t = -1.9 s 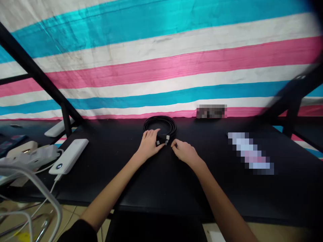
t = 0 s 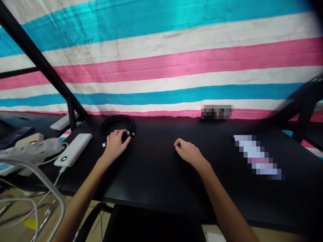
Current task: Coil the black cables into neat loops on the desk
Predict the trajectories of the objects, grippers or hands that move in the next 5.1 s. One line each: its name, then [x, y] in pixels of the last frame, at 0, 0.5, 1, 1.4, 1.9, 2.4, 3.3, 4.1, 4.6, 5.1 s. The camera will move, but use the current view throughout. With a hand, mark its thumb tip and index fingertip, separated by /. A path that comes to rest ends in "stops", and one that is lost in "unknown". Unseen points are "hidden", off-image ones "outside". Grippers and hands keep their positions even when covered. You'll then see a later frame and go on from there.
black HDMI cable: hidden hidden hidden [118, 127] [118, 126] [117, 127] [103, 113] [112, 129] [91, 118] [155, 150]
left hand: [129, 138]/[126, 131] [150, 171]/[152, 158] [125, 144]/[122, 134] [117, 138]/[119, 137] [118, 136]/[119, 135] [117, 137]/[119, 137] [105, 129]/[107, 125] [117, 139]/[117, 140] [84, 132]/[94, 135] [144, 153]/[146, 163]
right hand: [178, 147]/[175, 147] [177, 146]/[175, 147] [177, 146]/[175, 147] [178, 147]/[175, 147] [178, 147]/[175, 148] [178, 147]/[175, 147] [177, 147]/[175, 147] [177, 146]/[175, 147] [177, 147]/[175, 147] [171, 132]/[162, 146]

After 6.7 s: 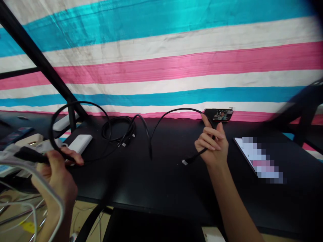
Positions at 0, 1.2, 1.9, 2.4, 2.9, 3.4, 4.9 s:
black HDMI cable: [136, 131] [152, 144] [156, 147] [166, 148] [169, 157] [158, 156] [165, 143]
right hand: [217, 123]/[197, 116] [174, 139]/[169, 130] [174, 135]/[166, 137] [182, 142]/[166, 139] [192, 152]/[172, 165] [173, 140]/[169, 127] [197, 132]/[186, 135]

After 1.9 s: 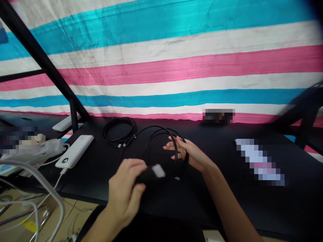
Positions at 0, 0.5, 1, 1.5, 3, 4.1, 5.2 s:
black HDMI cable: [156, 148] [167, 149] [170, 157] [159, 157] [166, 144] [160, 160] [162, 162]
left hand: [141, 179]/[147, 170] [157, 168]/[158, 161] [153, 154]/[151, 156] [142, 148]/[141, 136] [154, 154]/[152, 151] [140, 150]/[150, 165] [153, 152]/[151, 162]
right hand: [174, 136]/[167, 138] [183, 142]/[166, 140] [192, 153]/[172, 166] [173, 140]/[169, 128] [197, 133]/[186, 136] [174, 136]/[169, 139] [171, 142]/[164, 139]

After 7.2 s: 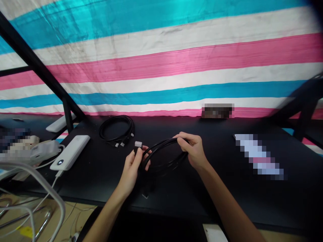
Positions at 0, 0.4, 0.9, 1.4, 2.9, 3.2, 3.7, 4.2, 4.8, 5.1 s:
black HDMI cable: [164, 156] [166, 167] [165, 161] [150, 149] [157, 139] [158, 138] [158, 147] [163, 139] [162, 140] [161, 143]
left hand: [141, 147]/[149, 152] [137, 149]/[143, 144] [159, 160]/[166, 159] [120, 140]/[130, 154] [146, 155]/[143, 149] [140, 156]/[131, 142] [150, 147]/[143, 131] [147, 125]/[147, 134] [149, 133]/[150, 124] [149, 135]/[152, 127]
right hand: [174, 138]/[172, 140] [186, 141]/[180, 147] [172, 143]/[171, 146] [164, 142]/[163, 143] [171, 136]/[166, 135] [174, 135]/[168, 133] [175, 139]/[169, 136] [174, 134]/[173, 131] [179, 131]/[175, 121] [175, 136]/[171, 126]

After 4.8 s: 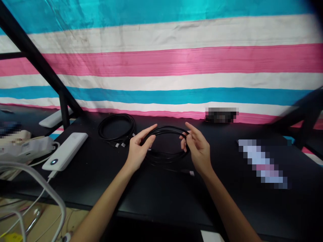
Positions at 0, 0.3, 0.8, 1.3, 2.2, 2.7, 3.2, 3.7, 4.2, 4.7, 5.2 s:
black HDMI cable: [168, 144] [167, 147] [167, 149] [168, 151] [166, 143] [167, 139] [171, 133] [171, 133] [170, 133] [172, 134] [169, 135]
left hand: [154, 135]/[155, 125] [155, 137]/[159, 129] [156, 138]/[159, 134] [159, 139]/[152, 151] [151, 138]/[147, 150] [154, 141]/[155, 151] [158, 138]/[161, 143] [158, 137]/[158, 146] [156, 137]/[154, 144] [158, 139]/[154, 139] [153, 136]/[147, 125]
right hand: [187, 135]/[183, 124] [182, 140]/[178, 129] [183, 140]/[176, 134] [176, 141]/[174, 142] [177, 139]/[174, 145] [182, 135]/[177, 137] [186, 133]/[179, 137] [184, 134]/[179, 141] [180, 134]/[176, 136] [190, 131]/[182, 134] [185, 133]/[179, 136]

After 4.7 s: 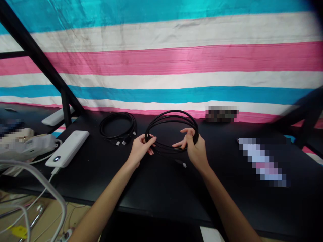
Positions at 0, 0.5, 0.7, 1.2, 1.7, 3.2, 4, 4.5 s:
black HDMI cable: [172, 132] [169, 133] [166, 136] [169, 141] [167, 151] [160, 137] [166, 127] [169, 124]
left hand: [158, 137]/[154, 137] [153, 134]/[147, 123] [156, 135]/[149, 120] [156, 132]/[159, 142] [156, 137]/[159, 134] [137, 124]/[140, 138] [154, 134]/[153, 137] [161, 138]/[159, 137]
right hand: [189, 129]/[181, 132] [184, 131]/[179, 134] [179, 134]/[174, 138] [181, 134]/[178, 126] [175, 138]/[172, 131] [174, 136]/[171, 139] [180, 132]/[175, 134] [183, 132]/[178, 134]

